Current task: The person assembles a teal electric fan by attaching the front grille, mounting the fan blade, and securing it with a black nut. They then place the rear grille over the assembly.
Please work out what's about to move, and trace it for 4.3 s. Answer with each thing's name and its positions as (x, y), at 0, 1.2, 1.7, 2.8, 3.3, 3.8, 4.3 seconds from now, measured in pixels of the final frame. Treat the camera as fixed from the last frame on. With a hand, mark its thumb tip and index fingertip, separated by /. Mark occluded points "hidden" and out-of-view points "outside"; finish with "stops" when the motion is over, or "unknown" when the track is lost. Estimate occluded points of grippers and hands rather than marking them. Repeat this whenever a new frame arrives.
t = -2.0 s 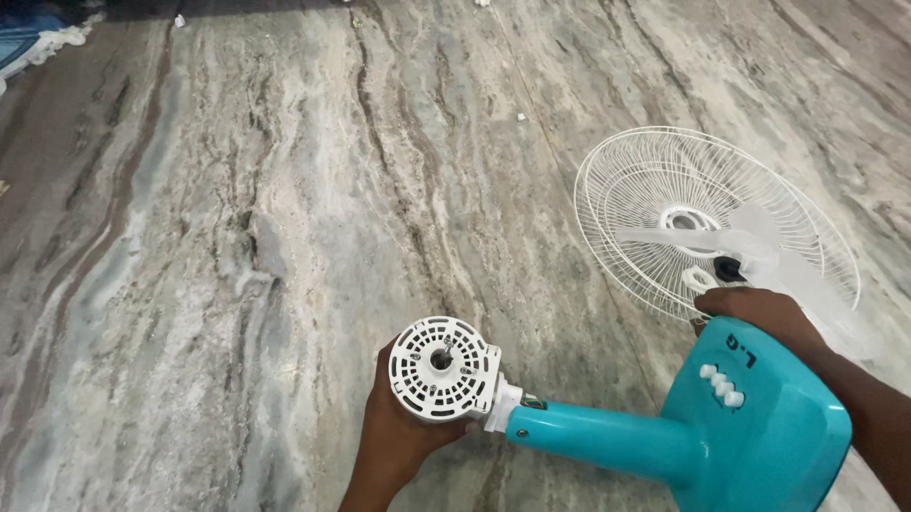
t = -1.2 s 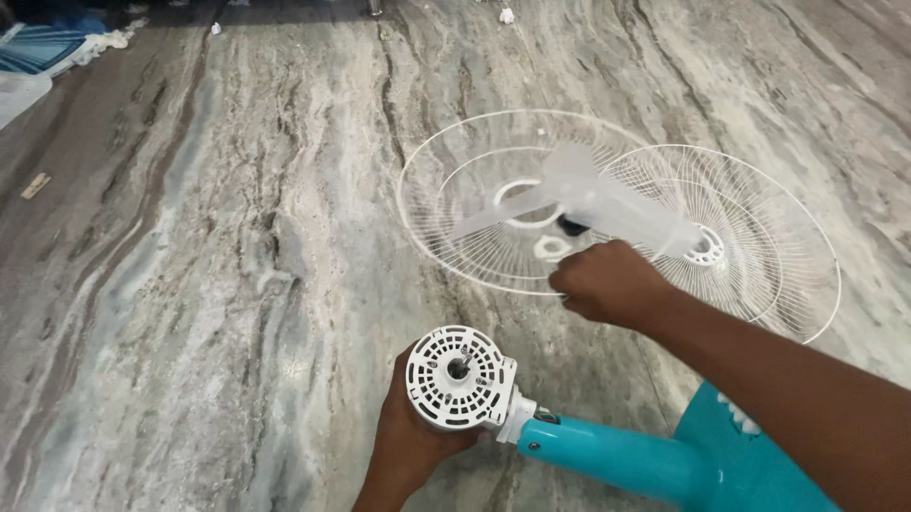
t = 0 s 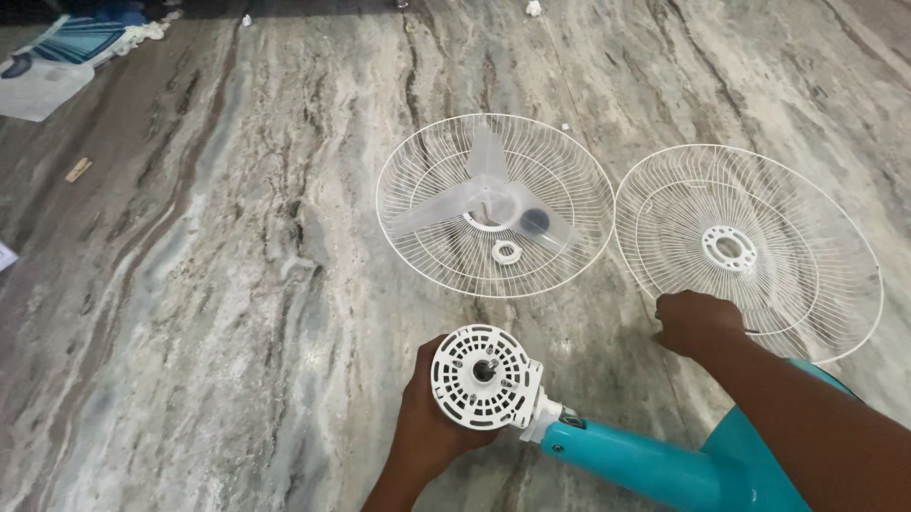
teal fan body with white motor: (619, 459) (409, 331) (410, 319) (432, 381) (459, 464) stops
left hand: (508, 422)/(457, 340) (423, 240)/(496, 173) (442, 247)/(498, 178) (445, 340)/(519, 232) outside outside outside
right hand: (655, 338)/(664, 318) (541, 458)/(543, 443) outside outside outside outside (658, 483)/(649, 449)

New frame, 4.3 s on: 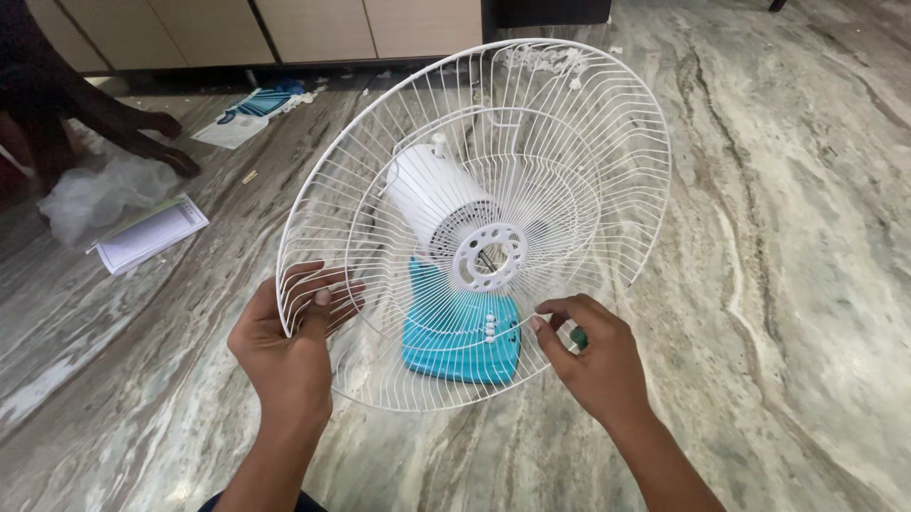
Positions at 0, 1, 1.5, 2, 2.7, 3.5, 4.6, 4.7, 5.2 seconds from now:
teal fan body with white motor: (431, 284) (428, 279) (480, 322) (538, 396) (549, 409) stops
white rear grille with perforated hub: (490, 257) (462, 229) (461, 222) (445, 308) (436, 317) (444, 327) (455, 325) stops
left hand: (324, 292)/(321, 267) (311, 260)/(308, 234) (315, 297)/(305, 270) (360, 405)/(338, 389) (357, 402)/(315, 404) (348, 400)/(328, 379) (454, 345)/(461, 318) stops
right hand: (537, 327)/(540, 313) (490, 267)/(491, 275) (491, 213)/(505, 251) (456, 300)/(478, 310) (433, 318)/(453, 290) (445, 337)/(454, 320) (571, 220)/(571, 220) (563, 244)/(561, 236) (542, 256)/(548, 249)

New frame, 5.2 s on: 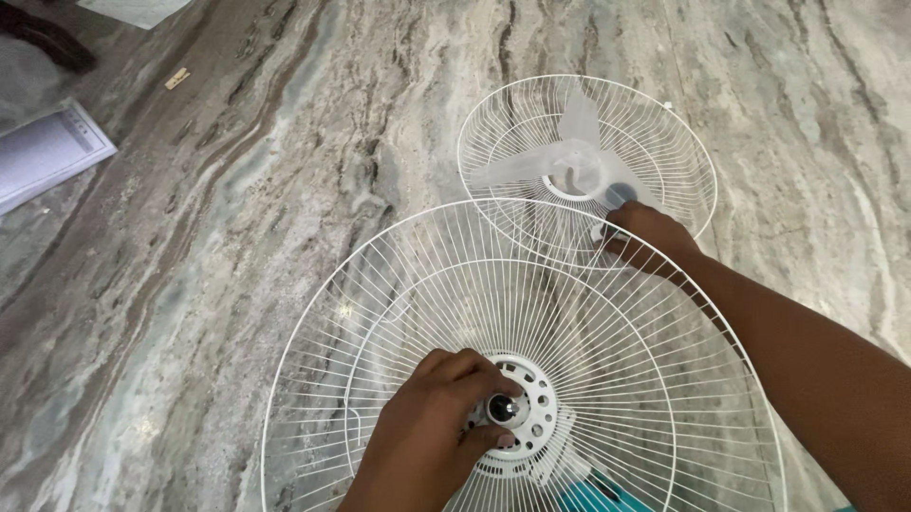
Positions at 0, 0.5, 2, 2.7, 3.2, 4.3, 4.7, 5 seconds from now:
white rear grille with perforated hub: (505, 407) (512, 411) (507, 417) (519, 420) stops
white plastic ring nut: (602, 233) (640, 187) (503, 448) (516, 453) stops
left hand: (513, 448)/(516, 393) (517, 454)/(519, 392) (497, 491)/(482, 400) (478, 411)/(489, 380) (493, 444)/(489, 385) (495, 443)/(493, 383) (492, 433)/(491, 379) (491, 427)/(492, 379)
right hand: (600, 242)/(607, 232) (658, 219)/(657, 187) (508, 454)/(508, 381) (524, 435)/(544, 392) (526, 435)/(540, 391) (529, 427)/(534, 384) (530, 425)/(542, 387) (528, 425)/(542, 389)

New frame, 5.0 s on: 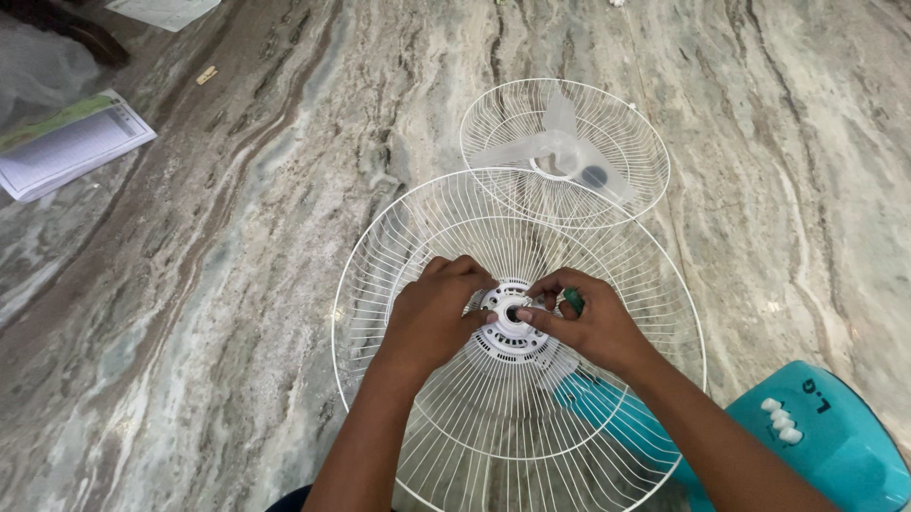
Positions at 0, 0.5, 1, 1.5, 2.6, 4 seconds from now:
left hand: (493, 321)/(493, 290) (499, 314)/(492, 292) (491, 309)/(491, 290) (490, 329)/(492, 291) (497, 342)/(495, 297) (500, 333)/(496, 288)
right hand: (519, 321)/(529, 302) (520, 324)/(536, 308) (520, 322)/(545, 321) (519, 328)/(526, 303) (522, 330)/(521, 291) (523, 327)/(543, 331)

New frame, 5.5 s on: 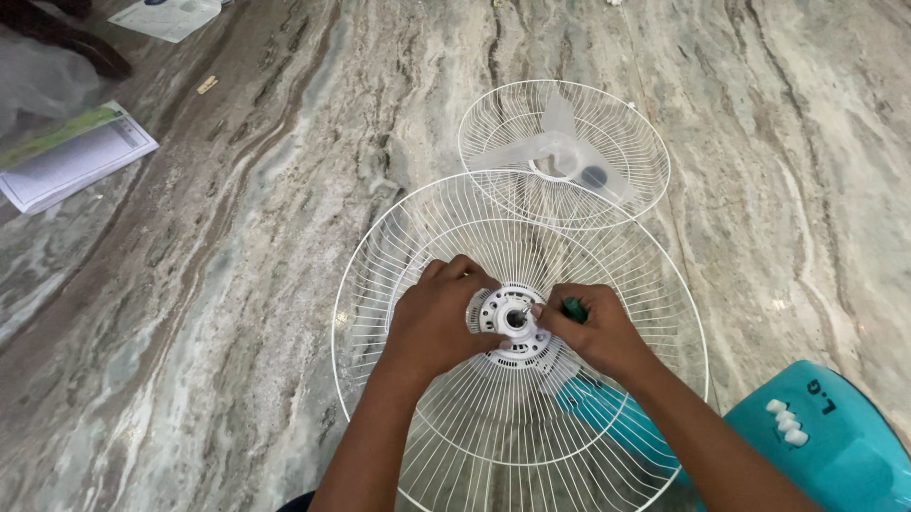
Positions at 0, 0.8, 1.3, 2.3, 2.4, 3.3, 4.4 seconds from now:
left hand: (502, 347)/(496, 290) (491, 314)/(493, 291) (496, 355)/(496, 290) (507, 366)/(479, 265) stops
right hand: (535, 312)/(545, 330) (512, 340)/(536, 313) (507, 344)/(512, 297) (500, 327)/(530, 313) (496, 320)/(531, 315) (516, 341)/(523, 306) (523, 309)/(531, 313)

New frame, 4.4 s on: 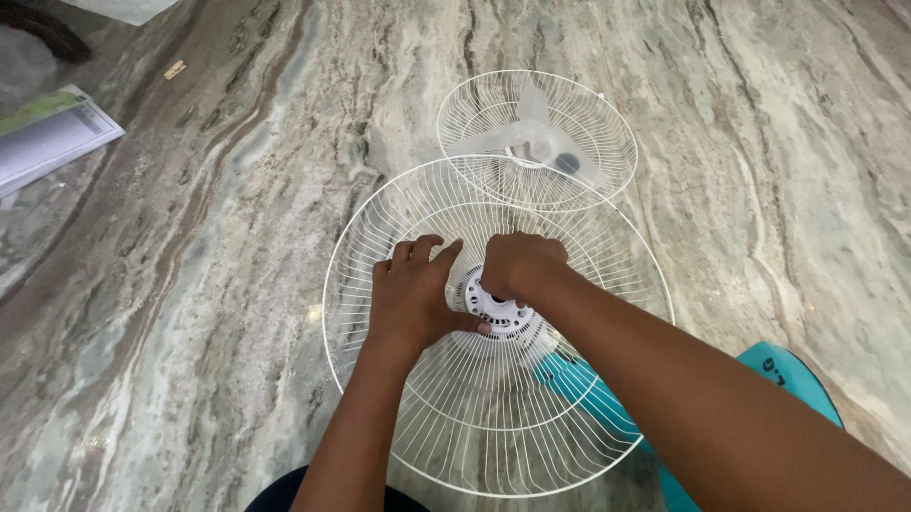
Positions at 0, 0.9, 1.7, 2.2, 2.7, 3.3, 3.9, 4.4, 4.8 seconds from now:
left hand: (483, 344)/(456, 245) (481, 318)/(457, 247) (478, 311)/(460, 247) (478, 311)/(461, 246) (478, 315)/(452, 227) (473, 309)/(431, 219) (467, 323)/(446, 224) stops
right hand: (501, 288)/(508, 292) (501, 319)/(525, 303) (504, 322)/(521, 319) (498, 323)/(527, 297) (496, 322)/(521, 315) (503, 335)/(513, 329) (503, 326)/(495, 290) (492, 336)/(493, 290) (472, 318)/(512, 301)

